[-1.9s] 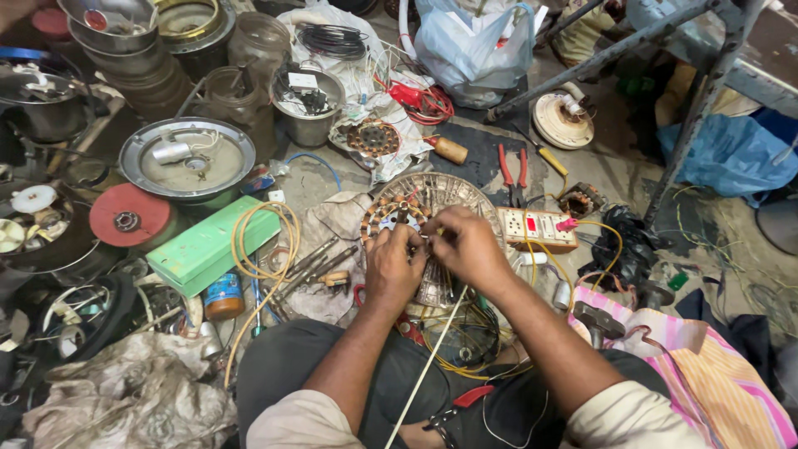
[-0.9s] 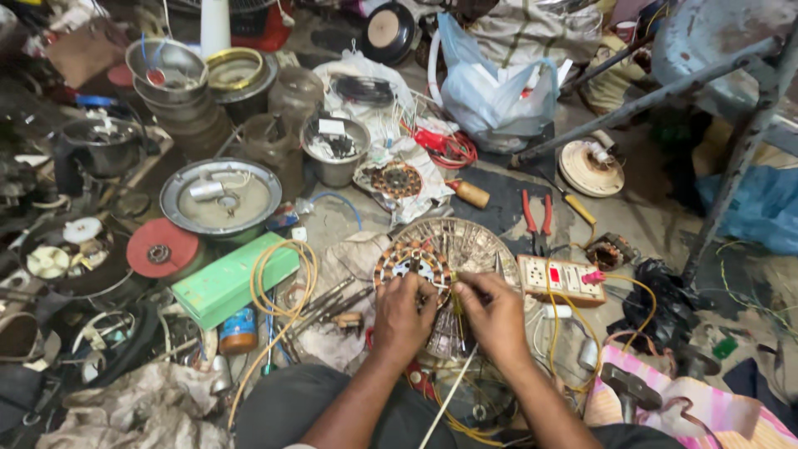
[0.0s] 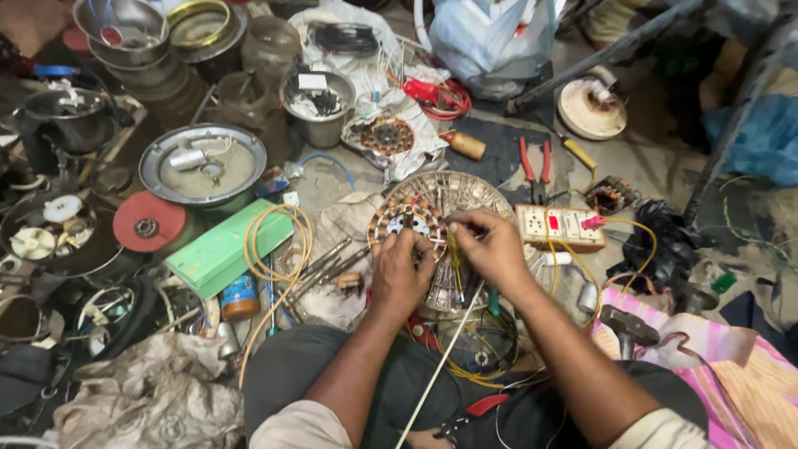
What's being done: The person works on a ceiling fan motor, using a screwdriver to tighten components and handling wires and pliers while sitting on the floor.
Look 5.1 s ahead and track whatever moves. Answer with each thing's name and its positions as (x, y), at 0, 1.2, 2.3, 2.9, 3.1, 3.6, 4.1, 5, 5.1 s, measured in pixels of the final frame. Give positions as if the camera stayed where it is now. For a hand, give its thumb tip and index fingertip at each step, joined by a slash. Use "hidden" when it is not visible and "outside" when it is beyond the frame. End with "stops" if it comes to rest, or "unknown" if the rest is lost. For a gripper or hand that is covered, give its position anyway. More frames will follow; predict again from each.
right hand: (453, 227)/(451, 217) (458, 217)/(462, 214) (463, 219)/(463, 216) (440, 254)/(436, 243) (437, 253)/(434, 243) (437, 253)/(433, 246) (463, 210)/(464, 203) (461, 252)/(456, 240) (457, 254)/(454, 237)

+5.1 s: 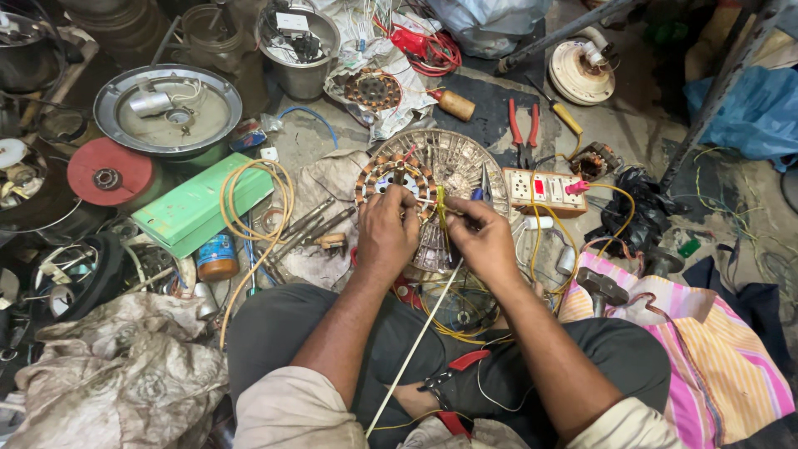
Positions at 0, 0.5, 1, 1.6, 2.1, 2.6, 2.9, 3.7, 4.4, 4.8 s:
left hand: (410, 209)/(407, 201) (414, 207)/(417, 195) (414, 206)/(417, 194) (413, 204)/(417, 191) (412, 203)/(411, 189) (410, 204)/(411, 188) (409, 205)/(412, 188) (423, 221)/(429, 209) (415, 241)/(437, 204) (415, 234)/(437, 204)
right hand: (450, 219)/(447, 201) (433, 209)/(436, 203) (427, 215)/(433, 207) (461, 200)/(460, 190) (438, 208)/(431, 196) (428, 216)/(422, 209) (429, 216)/(424, 207) (485, 224)/(485, 216) (460, 222)/(460, 217) (444, 209)/(446, 207)

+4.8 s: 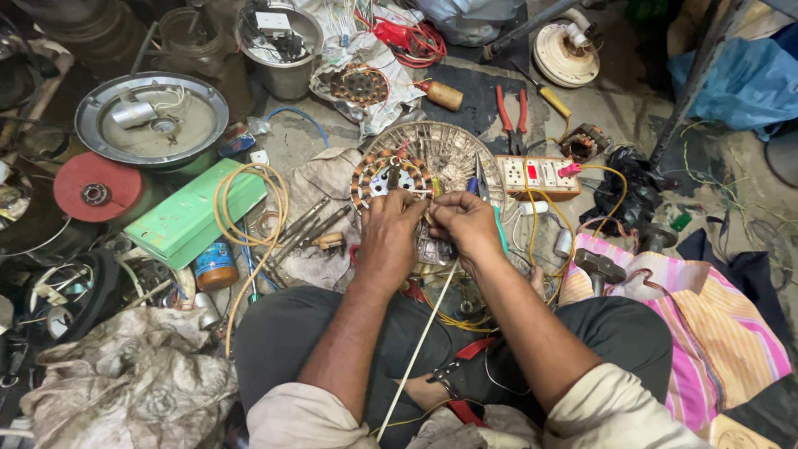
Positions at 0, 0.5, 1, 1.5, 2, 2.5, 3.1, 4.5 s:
right hand: (434, 205)/(435, 202) (472, 217)/(473, 210) (432, 203)/(435, 196) (463, 215)/(464, 209) (436, 204)/(443, 192) (434, 204)/(435, 200) (446, 209)/(445, 203) (432, 210)/(432, 199)

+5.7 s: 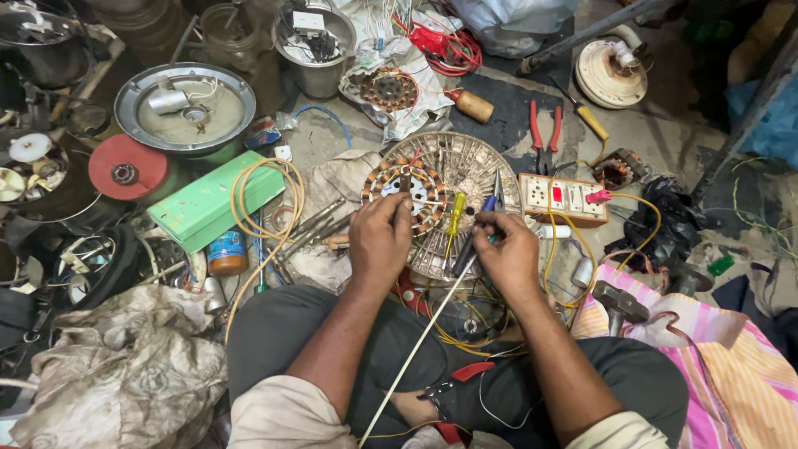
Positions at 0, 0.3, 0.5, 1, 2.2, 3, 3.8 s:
right hand: (479, 231)/(481, 216) (450, 238)/(442, 220) (441, 244)/(415, 220) (437, 236)/(423, 213) (444, 209)/(449, 205) (436, 252)/(433, 225) (435, 269)/(434, 217)

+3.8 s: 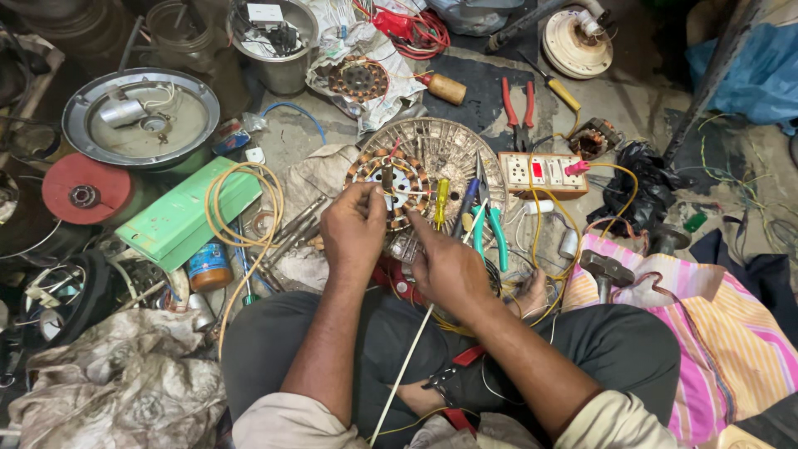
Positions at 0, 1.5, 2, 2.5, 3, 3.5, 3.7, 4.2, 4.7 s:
left hand: (379, 189)/(376, 189) (378, 190)/(376, 193) (379, 194)/(378, 195) (381, 194)/(381, 194) (408, 213)/(402, 198) (407, 211)/(402, 207) (412, 211)/(405, 204) (401, 208)/(397, 201) (399, 209)/(396, 206)
right hand: (421, 261)/(414, 209) (410, 203)/(419, 198) (428, 207)/(433, 206) (420, 209)/(424, 209) (483, 227)/(500, 199) (492, 303)/(492, 287) (462, 415)/(461, 354) (469, 431)/(458, 356) (486, 421)/(457, 359)

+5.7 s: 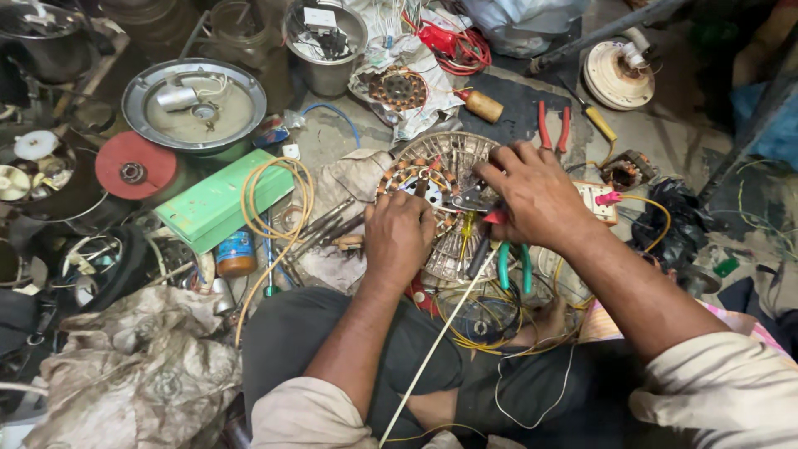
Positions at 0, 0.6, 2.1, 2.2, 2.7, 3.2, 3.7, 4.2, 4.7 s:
red-handled black wire stripper: (480, 203) (472, 205) (501, 393) (499, 405) (486, 379) (468, 369) stops
left hand: (430, 215)/(424, 211) (430, 214)/(426, 211) (515, 410)/(509, 390) (515, 405)/(507, 390) (425, 250)/(415, 198) (434, 230)/(405, 173) (438, 231)/(413, 169) (438, 217)/(412, 174) (435, 217)/(412, 176)
right hand: (494, 230)/(478, 168) (490, 233)/(481, 182) (506, 424)/(499, 372) (506, 433)/(496, 363) (484, 386)/(484, 353) (489, 235)/(491, 214) (464, 218)/(464, 208) (454, 210)/(451, 199) (454, 208)/(450, 200)

